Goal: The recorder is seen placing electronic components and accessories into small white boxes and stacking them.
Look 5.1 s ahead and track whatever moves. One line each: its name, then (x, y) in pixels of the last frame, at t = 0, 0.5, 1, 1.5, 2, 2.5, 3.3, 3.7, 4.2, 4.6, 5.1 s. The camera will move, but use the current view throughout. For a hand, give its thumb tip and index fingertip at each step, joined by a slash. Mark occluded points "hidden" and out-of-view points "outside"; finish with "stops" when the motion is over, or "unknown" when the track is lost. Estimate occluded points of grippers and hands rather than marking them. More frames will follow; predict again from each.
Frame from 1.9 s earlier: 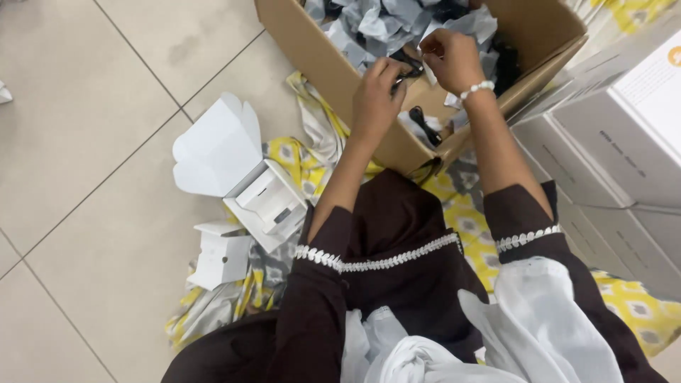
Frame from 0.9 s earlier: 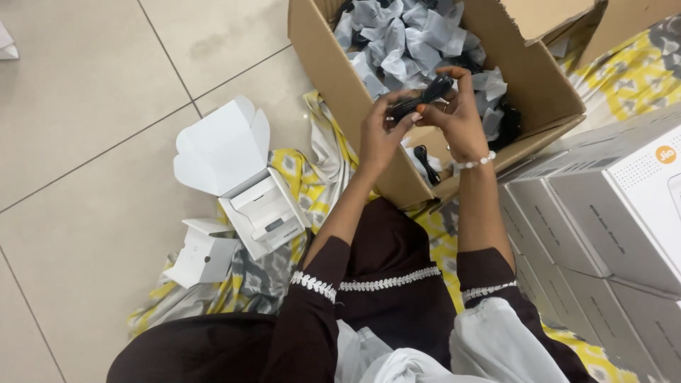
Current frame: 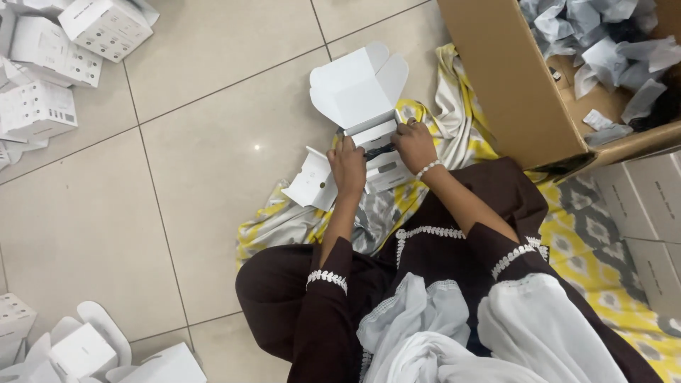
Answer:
white product box: (373, 144) (373, 144) (373, 144) (373, 144) (373, 144) (373, 144) (373, 144) (349, 130) (348, 121) (344, 118) (351, 112)
coiled black cable: (379, 151) (343, 138) stops
plastic-wrapped power adapter: hidden hidden hidden (536, 60) (512, 93) (370, 130) (368, 149) (374, 155) (354, 140) stops
left hand: (363, 156)/(362, 155) (405, 128)/(405, 119) (515, 77)/(524, 62) (521, 99)/(524, 40) (505, 116)/(505, 102) (382, 141)/(374, 124) (371, 159)/(364, 155) (343, 160)/(344, 160) (337, 149)/(337, 150) (337, 149)/(338, 151) (341, 146)/(341, 147)
right hand: (395, 143)/(394, 141) (416, 115)/(416, 109) (557, 55)/(543, 41) (545, 49)/(559, 42) (520, 71)/(528, 34) (382, 126)/(381, 103) (372, 164)/(365, 136) (379, 167)/(375, 139) (363, 153)/(354, 134) (361, 149)/(352, 128) (364, 140)/(359, 128)

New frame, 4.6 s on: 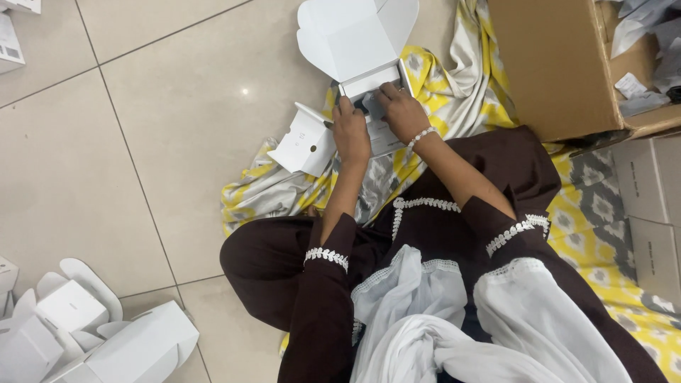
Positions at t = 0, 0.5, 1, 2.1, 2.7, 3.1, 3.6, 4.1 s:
white product box: (372, 96) (382, 91) (393, 79) (393, 79) (393, 79) (393, 79) (384, 77) (385, 81)
white cardboard insert with hole: (304, 141) (304, 141) (304, 141) (323, 110) (391, 102) (392, 100) (386, 101) (385, 106)
plastic-wrapped power adapter: (373, 106) (379, 104) (379, 105) (384, 96) hidden hidden hidden hidden
left hand: (358, 119)/(359, 121) (363, 115)/(363, 116) (377, 130)/(364, 107) (314, 140)/(263, 107) (361, 121)/(337, 59) (361, 119)/(344, 62) (364, 124)/(349, 66) (378, 132)/(347, 66)
right hand: (385, 119)/(376, 94) (390, 109)/(385, 94) (389, 108)/(383, 86) (396, 106)/(384, 78) (425, 115)/(414, 43) (423, 112)/(405, 55) (417, 109)/(403, 55) (413, 110)/(402, 63)

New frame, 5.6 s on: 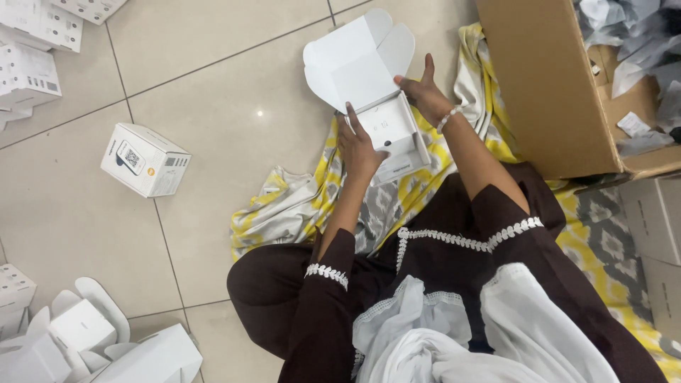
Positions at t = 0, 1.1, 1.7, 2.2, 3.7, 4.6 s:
white product box: (385, 126) (383, 121) (388, 117) (382, 113) (375, 144) (372, 138)
left hand: (371, 139)/(346, 101) (364, 137)/(360, 128) (360, 139)/(354, 130) (358, 125)/(353, 117) (361, 180)/(345, 154) (341, 126)/(336, 127)
right hand: (390, 91)/(429, 51) (411, 120)/(403, 108) (408, 119)/(405, 107) (407, 116)/(403, 106) (415, 186)/(399, 137) (403, 107)/(409, 96)

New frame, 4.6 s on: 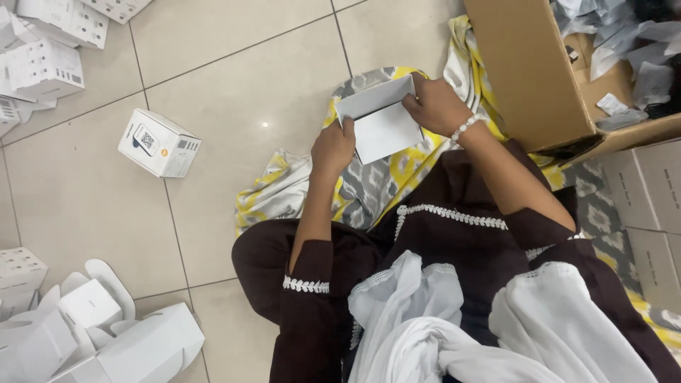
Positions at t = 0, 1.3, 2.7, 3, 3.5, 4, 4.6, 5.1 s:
white product box: (381, 119) (379, 114) (645, 368) outside outside outside hidden hidden
white product box: (160, 144) (160, 144) (160, 144) (160, 144) (160, 144) (160, 144) (160, 144) (191, 165)
left hand: (347, 119)/(342, 122) (345, 145)/(357, 132) (608, 349)/(618, 312) (655, 358)/(668, 337) (588, 307)/(589, 298) (592, 305)/(593, 297) (462, 177)/(468, 162) (211, 189)/(200, 192)
right hand: (407, 99)/(413, 90) (420, 142)/(431, 88) outside outside outside outside (475, 175)/(473, 170) (257, 196)/(243, 177)

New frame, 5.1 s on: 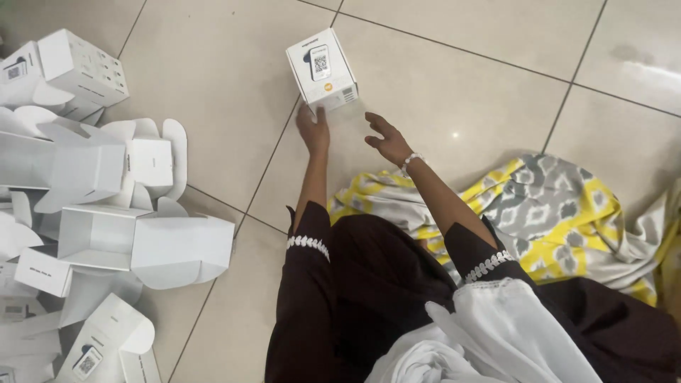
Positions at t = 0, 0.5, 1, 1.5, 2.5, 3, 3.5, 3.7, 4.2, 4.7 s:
white product box: (322, 71) (306, 76) (451, 109) (533, 186) (533, 167) (554, 189) (558, 175) (549, 169) (556, 172) (559, 168)
white cardboard insert with hole: hidden hidden hidden hidden hidden hidden (526, 183) (526, 183) (544, 176) (543, 175)
left hand: (322, 105)/(308, 102) (301, 110)/(291, 105) (418, 146)/(409, 144) (498, 208)/(474, 183) (501, 200)/(472, 178) (500, 189)/(478, 175) (495, 190)/(480, 178) (490, 192)/(479, 178) (517, 191)/(537, 169) (516, 198)/(533, 157)
right hand: (369, 140)/(367, 113) (344, 115)/(351, 85) (474, 135)/(494, 125) (544, 221)/(527, 215) (542, 211)/(533, 201) (555, 232)/(554, 223) (584, 143)/(585, 127) (550, 153)/(558, 142) (570, 196)/(574, 189) (552, 202)/(563, 190)

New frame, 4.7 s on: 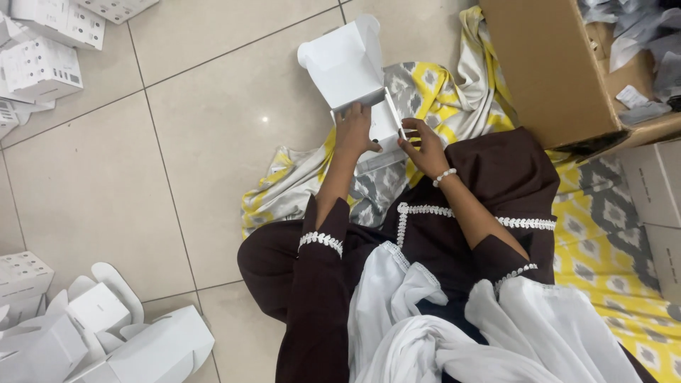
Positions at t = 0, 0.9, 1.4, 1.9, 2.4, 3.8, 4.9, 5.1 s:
white cardboard insert with hole: (377, 123) (302, 169) (314, 172) stops
coiled black cable: hidden hidden hidden (612, 43) (617, 43) (408, 126) (365, 132) (365, 132)
left hand: (379, 150)/(368, 108) (332, 156)/(289, 139) (370, 149)/(361, 131) (534, 91)/(532, 68) (605, 30)/(618, 14) (395, 130)/(389, 119) (465, 72)/(467, 50) (562, 32)/(578, 11)
right hand: (400, 140)/(403, 123) (401, 149)/(406, 127) (407, 156)/(409, 131) (568, 82)/(573, 72) (593, 57)/(593, 30) (434, 124)/(437, 114) (479, 61)/(484, 53) (594, 15)/(598, 8)

